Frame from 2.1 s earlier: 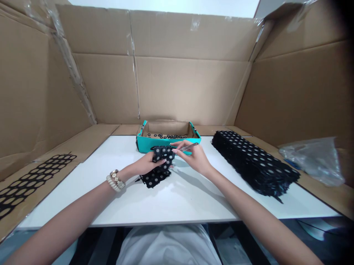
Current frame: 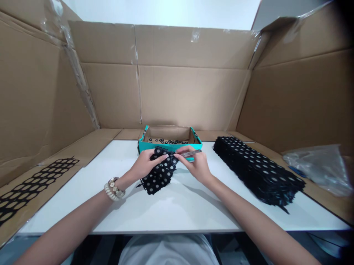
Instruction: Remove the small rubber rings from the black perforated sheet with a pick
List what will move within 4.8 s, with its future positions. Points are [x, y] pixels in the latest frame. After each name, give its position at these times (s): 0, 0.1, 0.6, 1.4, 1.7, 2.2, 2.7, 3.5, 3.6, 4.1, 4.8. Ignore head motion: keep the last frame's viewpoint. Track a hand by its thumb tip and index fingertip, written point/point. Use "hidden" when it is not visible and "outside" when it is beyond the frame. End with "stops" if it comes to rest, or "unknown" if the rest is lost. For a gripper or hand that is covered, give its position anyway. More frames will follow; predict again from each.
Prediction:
small black perforated rubber sheet: [159, 172] [160, 171] [167, 174] stops
flat metal pick: [189, 153] [193, 151] [195, 154] [195, 155] [195, 155] [196, 165] [193, 155] [193, 153] [193, 153] [193, 157] [189, 161]
left hand: [168, 155]/[165, 158] [167, 153]/[165, 156] [175, 168]/[173, 168] [176, 170]/[175, 169] [175, 170]/[173, 170] [174, 169]/[171, 171] stops
right hand: [177, 155]/[176, 153] [179, 152]/[181, 158] [178, 154]/[182, 161] [177, 156]/[182, 162] [177, 156]/[182, 162] [176, 159]/[177, 157] [175, 163]/[182, 163] [180, 154]/[180, 161] [180, 155]/[180, 162] [178, 157]/[179, 164] [176, 162]/[174, 160]

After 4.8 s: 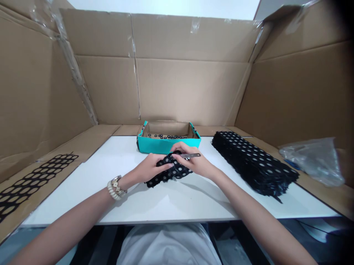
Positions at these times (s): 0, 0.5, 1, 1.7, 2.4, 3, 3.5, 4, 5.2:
small black perforated rubber sheet: [168, 169] [163, 171] [165, 169] [163, 166] [162, 168] [162, 166] [160, 165] [160, 165] [158, 167]
flat metal pick: [188, 155] [174, 164] [185, 155] [187, 154] [187, 155] [187, 156] [186, 155] [186, 156] [180, 162]
left hand: [173, 164]/[170, 168] [170, 158]/[167, 168] [172, 163]/[167, 166] [170, 160]/[164, 164] [171, 156]/[167, 160] [173, 164]/[168, 157] [170, 161]/[166, 149] [169, 161]/[167, 148] [169, 158]/[163, 163]
right hand: [174, 156]/[173, 154] [170, 156]/[165, 152] [173, 152]/[171, 147] [175, 152]/[184, 160] [172, 154]/[176, 159] [174, 153]/[183, 161] [174, 154]/[185, 163] [174, 155]/[183, 163] [171, 157]/[171, 161]

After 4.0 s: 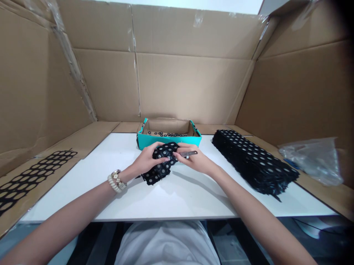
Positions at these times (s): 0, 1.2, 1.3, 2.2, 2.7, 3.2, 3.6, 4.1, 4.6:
flat metal pick: [186, 154] [181, 159] [178, 154] [185, 155] [186, 156] [180, 155] [187, 151] [195, 145] [193, 148]
left hand: [170, 158]/[167, 146] [170, 156]/[163, 161] [170, 156]/[159, 162] [169, 161]/[162, 163] [169, 161]/[165, 162] [170, 161]/[166, 160] [168, 155]/[157, 160] [168, 151]/[162, 158] [169, 154]/[165, 159]
right hand: [175, 153]/[184, 161] [172, 154]/[172, 158] [172, 152]/[172, 157] [173, 156]/[182, 163] [174, 156]/[182, 163] [171, 154]/[173, 159] [175, 152]/[186, 159] [180, 143]/[182, 155] [178, 146]/[180, 155]

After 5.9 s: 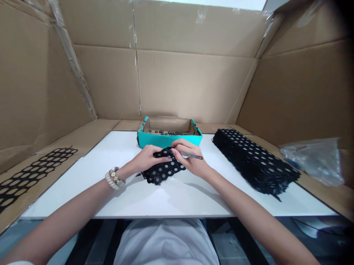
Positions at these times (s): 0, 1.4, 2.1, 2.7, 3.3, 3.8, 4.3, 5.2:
left hand: [171, 158]/[165, 162] [171, 159]/[169, 159] [171, 155]/[166, 159] [171, 154]/[166, 159] [172, 163]/[165, 162] [170, 159]/[158, 160] stops

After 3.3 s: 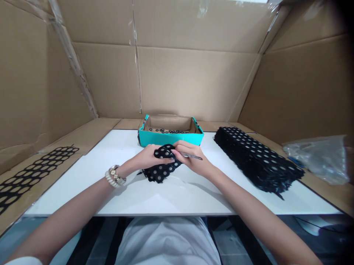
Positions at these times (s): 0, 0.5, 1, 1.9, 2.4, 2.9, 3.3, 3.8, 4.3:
flat metal pick: [190, 156] [190, 151] [188, 152] [188, 149] [190, 152] [192, 150] [191, 151] [182, 157] [190, 148]
left hand: [172, 161]/[166, 160] [171, 157]/[158, 159] [171, 156]/[156, 158] [171, 153]/[158, 157] [172, 161]/[170, 159] [172, 156]/[171, 158] [171, 156]/[171, 158] [173, 157]/[171, 162] [169, 148]/[159, 154]
right hand: [174, 152]/[179, 159] [176, 150]/[181, 159] [176, 152]/[180, 159] [175, 148]/[183, 155] [174, 151]/[180, 159] [177, 149]/[182, 158] [177, 150]/[184, 158] [173, 153]/[179, 159] [178, 147]/[188, 155]

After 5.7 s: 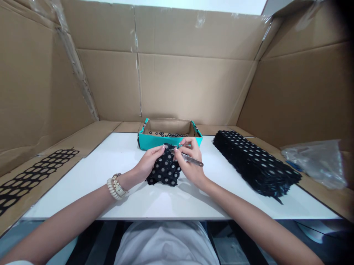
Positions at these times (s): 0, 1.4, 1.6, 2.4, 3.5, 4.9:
flat metal pick: [190, 159] [188, 166] [186, 166] [191, 157] [189, 158] [180, 164]
left hand: [169, 147]/[172, 151] [165, 144]/[166, 148] [166, 149]/[159, 158] [160, 139]/[160, 146] [164, 143]/[159, 152] [168, 150]/[164, 156]
right hand: [176, 148]/[175, 159] [172, 153]/[175, 159] [171, 153]/[174, 159] [176, 146]/[175, 152] [177, 146]/[179, 157] [169, 152]/[173, 159]

